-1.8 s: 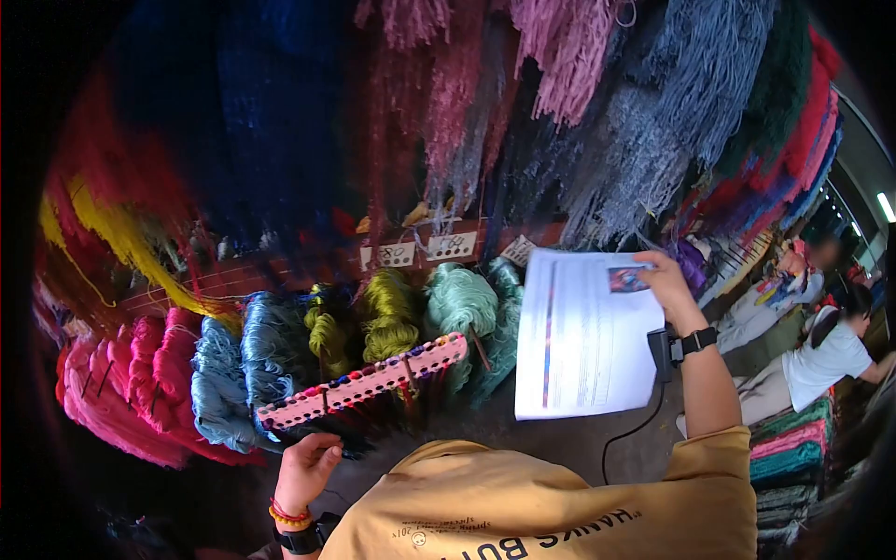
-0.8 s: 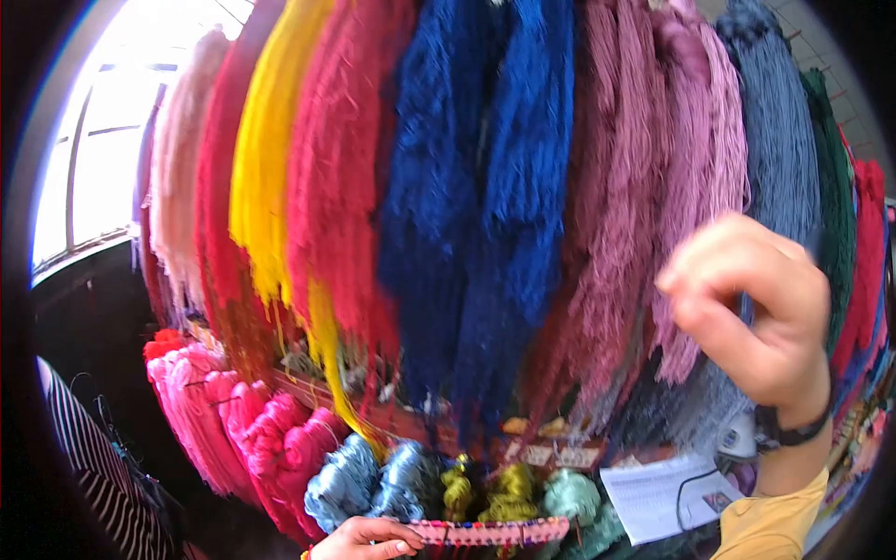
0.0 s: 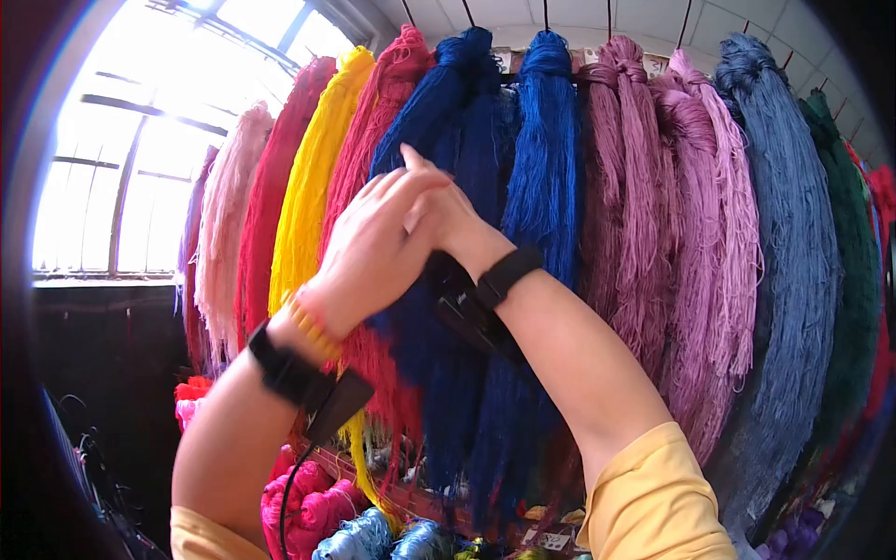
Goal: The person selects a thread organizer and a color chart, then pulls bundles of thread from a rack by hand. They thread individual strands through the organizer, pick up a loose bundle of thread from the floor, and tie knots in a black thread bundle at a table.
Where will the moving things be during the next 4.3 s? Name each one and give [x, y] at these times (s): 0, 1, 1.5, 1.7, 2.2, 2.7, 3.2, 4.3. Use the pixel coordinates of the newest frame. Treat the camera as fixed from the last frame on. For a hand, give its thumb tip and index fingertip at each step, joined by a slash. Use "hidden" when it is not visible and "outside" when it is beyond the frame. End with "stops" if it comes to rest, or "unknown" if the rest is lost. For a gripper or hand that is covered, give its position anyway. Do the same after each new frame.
navy blue thread bundle: [427, 140] [390, 196] [389, 220] [389, 223] [397, 229] [411, 240] [427, 223] [427, 217]
left hand: [433, 220]/[440, 187] [391, 183]/[403, 151] [405, 174]/[403, 165] [406, 175]/[402, 161] [416, 181]/[416, 169] [469, 202]/[445, 149] [438, 143]/[431, 137] [446, 125]/[440, 122]
right hand: [395, 196]/[404, 155] [471, 142]/[474, 133] [483, 159]/[487, 155] [511, 160]/[507, 152] [449, 149]/[456, 147] [481, 161]/[481, 149] [493, 144]/[494, 138] [478, 134]/[477, 133]

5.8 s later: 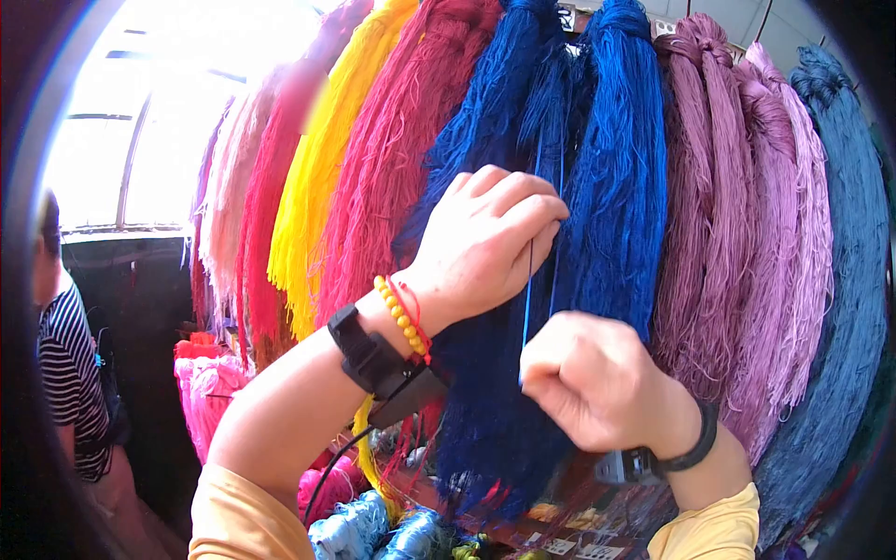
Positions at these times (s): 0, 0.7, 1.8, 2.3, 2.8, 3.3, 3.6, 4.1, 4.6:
dark blue thread strand: [529, 287] outside [276, 553] [265, 490] [284, 508] [267, 509] [259, 518] [265, 532] [249, 512]
left hand: [546, 231]/[564, 212] [408, 544]/[393, 543] outside/[291, 556] [241, 493]/[249, 486] [273, 529]/[273, 526] [257, 511]/[252, 508] [251, 519]/[254, 519] [263, 537]/[266, 534] [248, 521]/[247, 518]
right hand: [527, 379]/[534, 365] outside [281, 548]/[278, 543] [280, 493]/[281, 489] [293, 493]/[295, 489] [265, 528]/[246, 496] [262, 521]/[247, 510] [271, 530]/[264, 527] [252, 514]/[253, 511]

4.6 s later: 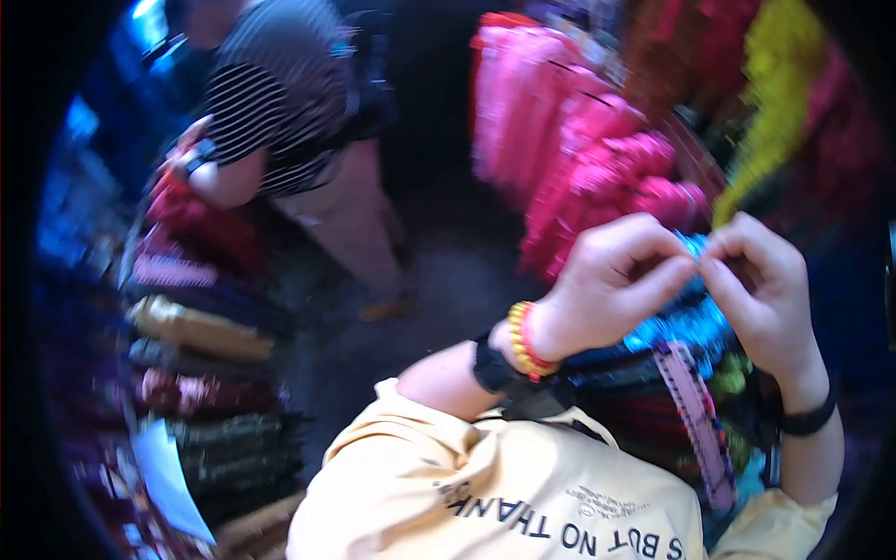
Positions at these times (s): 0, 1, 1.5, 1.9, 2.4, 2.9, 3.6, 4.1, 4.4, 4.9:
pink thread organizer: [696, 420] [697, 419] [692, 420] [687, 419] [688, 406] [681, 410] [680, 418] [692, 446] [687, 420] [686, 421]
dark blue thread strand: [699, 259] [712, 483] [685, 438] [666, 410] [647, 383] [628, 410] [614, 408] [647, 422] [633, 406] [540, 397]
left hand: [682, 270]/[682, 264] [655, 386]/[662, 385] [651, 388]/[661, 385] [653, 389]/[660, 391] [637, 383]/[640, 383] [599, 407]/[599, 414] [578, 403]/[583, 405] [628, 411]/[638, 414] [618, 406]/[636, 408] [511, 381]/[498, 399]
right hand: [709, 268]/[713, 264] [715, 493]/[716, 498] [664, 404]/[669, 407] [660, 401]/[664, 404] [670, 413]/[679, 410] [674, 419]/[681, 416] [681, 413]/[687, 413] [648, 440]/[654, 443] [698, 413]/[708, 407] [695, 402]/[698, 402]

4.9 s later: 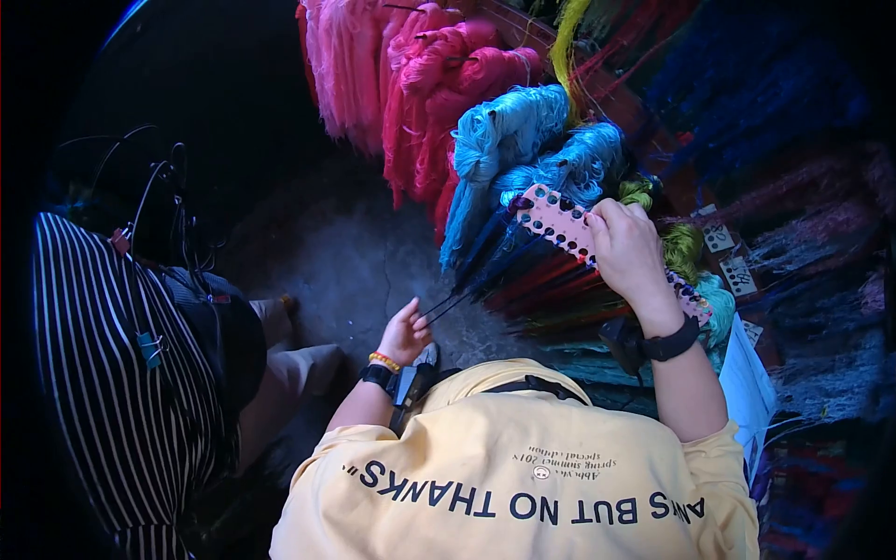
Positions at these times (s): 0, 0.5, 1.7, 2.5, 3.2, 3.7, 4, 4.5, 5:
printed color chart sheet: [750, 389] [750, 389] [750, 389] [753, 404] [733, 437] stops
pink thread organizer: [595, 241] [604, 249] [608, 268] [588, 269] [587, 265] [579, 263] [574, 264] [577, 264] [585, 266]
left hand: [413, 298]/[406, 321] [495, 242]/[489, 210] [529, 225]/[530, 221] [526, 227]/[527, 219] [528, 228]/[530, 222] [525, 224]/[528, 215] [521, 220]/[525, 210] [524, 220]/[527, 213] [518, 210]/[522, 196]
right hand: [594, 218]/[600, 220] [597, 219]/[600, 221] [737, 377]/[740, 361] [742, 448]/[740, 436] [730, 491]/[727, 479] [723, 492]/[720, 484] [725, 491]/[721, 482] [722, 493]/[719, 487] [724, 491]/[724, 481]

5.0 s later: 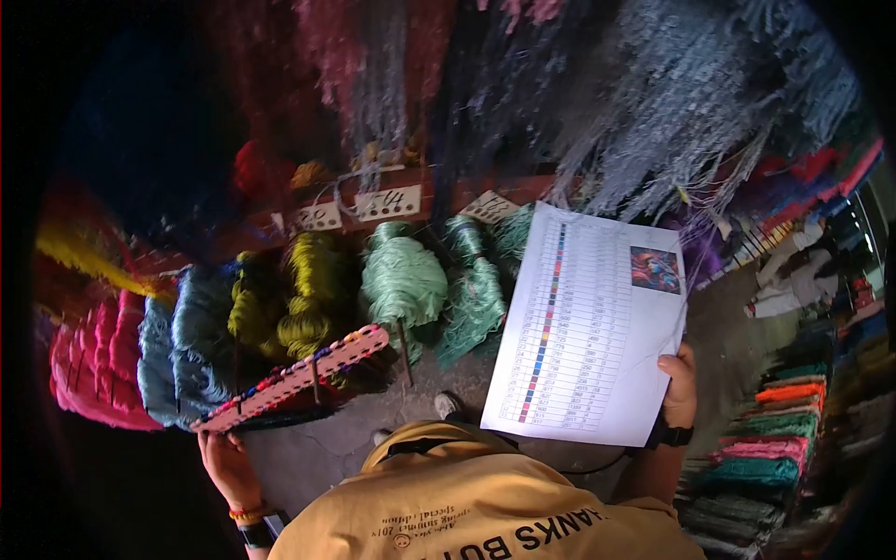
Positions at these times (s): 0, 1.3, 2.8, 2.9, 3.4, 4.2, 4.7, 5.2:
printed color chart sheet: [589, 326] [629, 366] [688, 357] [665, 347] [704, 353] [774, 262] [773, 232] [780, 219]
pink thread organizer: [294, 378] [292, 444] [611, 426] [638, 401] [709, 340] [759, 253] [757, 222] [775, 207]
left hand: [210, 439]/[204, 421] [239, 543]/[239, 530] [640, 539]/[632, 540] [674, 473]/[666, 476] [747, 353]/[744, 358] [749, 227]/[749, 230] [743, 203]/[744, 205] [766, 193]/[766, 194]
right hand: [661, 359]/[653, 342] [706, 351]/[667, 329] [675, 351]/[666, 353] [651, 319]/[641, 323] [689, 352]/[688, 374] [766, 271]/[765, 270] [770, 238]/[768, 240] [786, 223]/[784, 224]

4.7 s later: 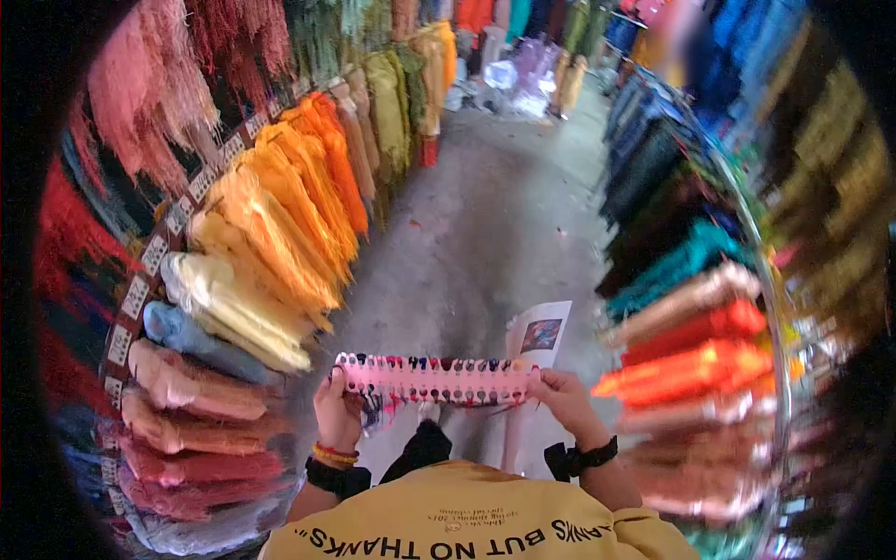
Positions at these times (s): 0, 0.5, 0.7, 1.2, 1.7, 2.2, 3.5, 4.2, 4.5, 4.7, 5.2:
printed color chart sheet: [536, 350] [562, 165] [570, 116] [560, 67] [579, 54] [609, 58] [707, 132] [750, 186] [767, 220] [777, 242] [804, 318]
pink thread organizer: [437, 379] [523, 120] [539, 83] [538, 53] [564, 40] [601, 48] [714, 130] [760, 193] [778, 230] [788, 253] [812, 328]
left hand: [337, 363]/[347, 363] [467, 108]/[469, 109] [498, 78]/[498, 78] [512, 46]/[512, 44] [549, 35]/[549, 36] [588, 46]/[589, 47] [714, 125]/[715, 127] [762, 194]/[763, 196] [779, 228]/[779, 231] [788, 249]/[788, 253] [809, 321]/[807, 321]
right hand: [535, 379]/[526, 387] [587, 135]/[580, 140] [591, 101]/[584, 103] [575, 54]/[570, 56] [590, 50]/[587, 50] [620, 57]/[618, 57] [715, 135]/[711, 135] [758, 191]/[755, 192] [776, 223]/[773, 226] [785, 244]/[783, 249] [813, 329]/[810, 332]

